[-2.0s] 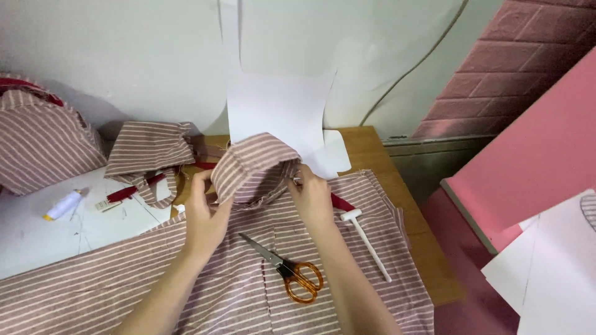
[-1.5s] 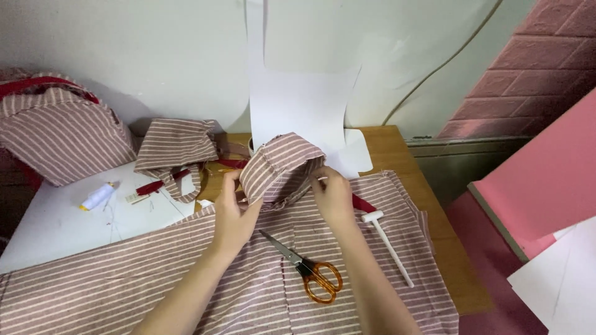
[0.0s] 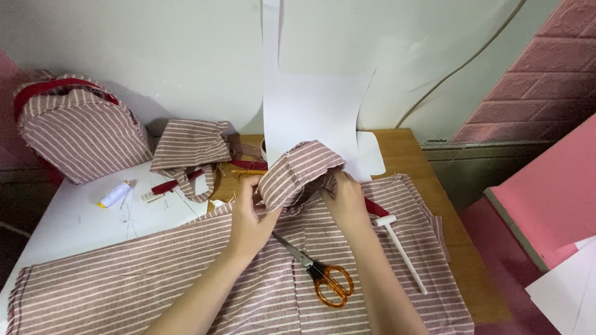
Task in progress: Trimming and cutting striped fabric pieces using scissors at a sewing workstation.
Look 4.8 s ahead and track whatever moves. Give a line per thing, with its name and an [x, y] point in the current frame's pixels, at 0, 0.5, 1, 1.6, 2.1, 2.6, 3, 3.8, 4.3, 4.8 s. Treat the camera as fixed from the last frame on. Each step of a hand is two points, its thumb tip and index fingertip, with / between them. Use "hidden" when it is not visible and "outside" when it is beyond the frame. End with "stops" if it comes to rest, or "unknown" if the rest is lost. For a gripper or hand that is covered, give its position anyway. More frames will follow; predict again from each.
round striped fabric pouch: [300, 177] [300, 175] [301, 177] [303, 177] [295, 173] [290, 172] [289, 170] [291, 167] [299, 174] [287, 171]
left hand: [281, 201]/[267, 181] [280, 199]/[267, 180] [283, 201]/[268, 182] [285, 201]/[270, 184] [274, 192]/[260, 175] [265, 188]/[255, 171] [267, 189]/[256, 173] [267, 180]/[254, 172] [269, 192]/[262, 167] [253, 191]/[243, 156]
right hand: [323, 192]/[330, 183] [331, 184]/[327, 180] [326, 193]/[332, 182] [331, 188]/[328, 187] [313, 183]/[313, 180] [315, 176]/[319, 168] [332, 166]/[332, 163] [336, 162]/[342, 141] [327, 176]/[331, 159] [323, 188]/[321, 165]

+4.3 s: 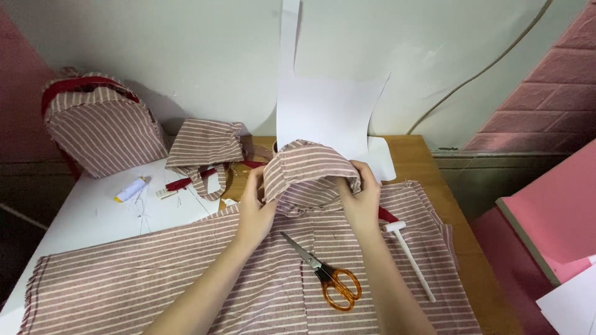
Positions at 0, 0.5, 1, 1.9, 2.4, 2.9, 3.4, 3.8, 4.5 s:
round striped fabric pouch: [309, 177] [298, 173] [297, 165] [294, 163] [288, 168] [288, 171] [293, 174] [297, 190] [287, 189]
left hand: [280, 193]/[273, 168] [264, 191]/[255, 157] [277, 179]/[265, 160] [271, 185]/[265, 163] [257, 172]/[254, 157] [251, 176]/[253, 164] [250, 176]/[252, 156] [252, 178]/[251, 163] [254, 176]/[250, 154]
right hand: [337, 179]/[342, 163] [333, 191]/[332, 168] [321, 186]/[332, 164] [310, 184]/[325, 167] [305, 192]/[318, 173] [313, 193]/[320, 176] [317, 197]/[345, 154] [319, 188]/[345, 155] [316, 189]/[325, 176]

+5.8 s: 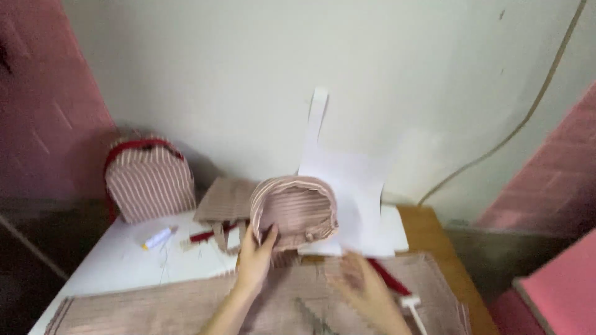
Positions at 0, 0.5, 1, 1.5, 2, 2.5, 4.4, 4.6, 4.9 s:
round striped fabric pouch: [294, 212] [300, 208] [303, 211] [294, 203] [318, 225] [312, 224] [301, 226] [294, 325] outside
orange-handled scissors: [321, 328] [321, 328] [332, 333] [328, 223] [375, 228] [404, 233] [404, 326] outside outside
left hand: [276, 226]/[268, 214] [281, 222]/[264, 214] [286, 224]/[270, 213] [277, 217]/[269, 204] [290, 241]/[287, 221] [287, 237]/[283, 221] [273, 242]/[266, 228] [254, 333]/[250, 314] outside

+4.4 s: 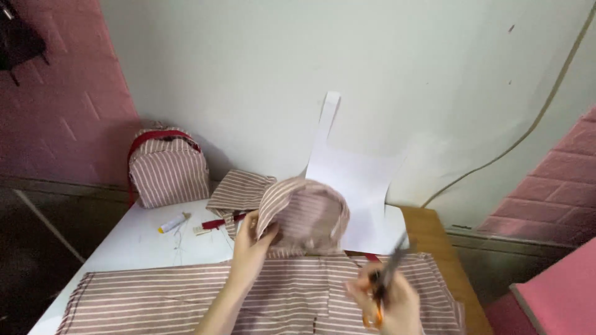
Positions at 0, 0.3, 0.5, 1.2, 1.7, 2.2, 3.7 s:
round striped fabric pouch: [304, 217] [291, 308] outside outside outside outside outside
orange-handled scissors: [384, 277] [377, 306] outside outside outside outside outside
left hand: [277, 230]/[271, 217] [255, 312]/[252, 295] outside outside outside outside unknown

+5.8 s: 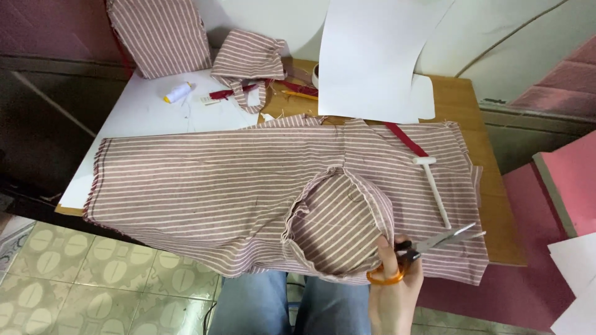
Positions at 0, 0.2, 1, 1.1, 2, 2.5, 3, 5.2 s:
round striped fabric pouch: [339, 225] [331, 214] [337, 210] stops
orange-handled scissors: [410, 251] [398, 228] [375, 263] [370, 263] [371, 268] [372, 256] [372, 255] hidden
loose white thread: hidden hidden [349, 193] [348, 193] [340, 188] [329, 191] hidden hidden
right hand: [381, 239]/[394, 241] [371, 221]/[383, 221] [377, 267]/[350, 256] [369, 264]/[344, 254] [373, 271]/[345, 258] [375, 255]/[345, 246] [375, 253]/[347, 244] unknown

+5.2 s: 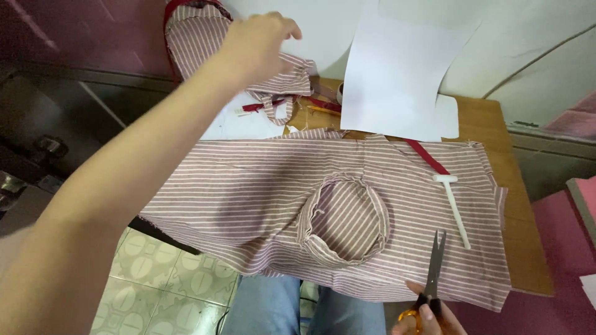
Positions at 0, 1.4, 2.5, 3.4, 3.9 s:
orange-handled scissors: hidden [424, 296] [418, 288] [385, 181] [391, 183]
left hand: [295, 71]/[300, 47] [311, 88]/[313, 84] [350, 167]/[352, 166] [342, 156]/[341, 155] [332, 155]/[332, 150]

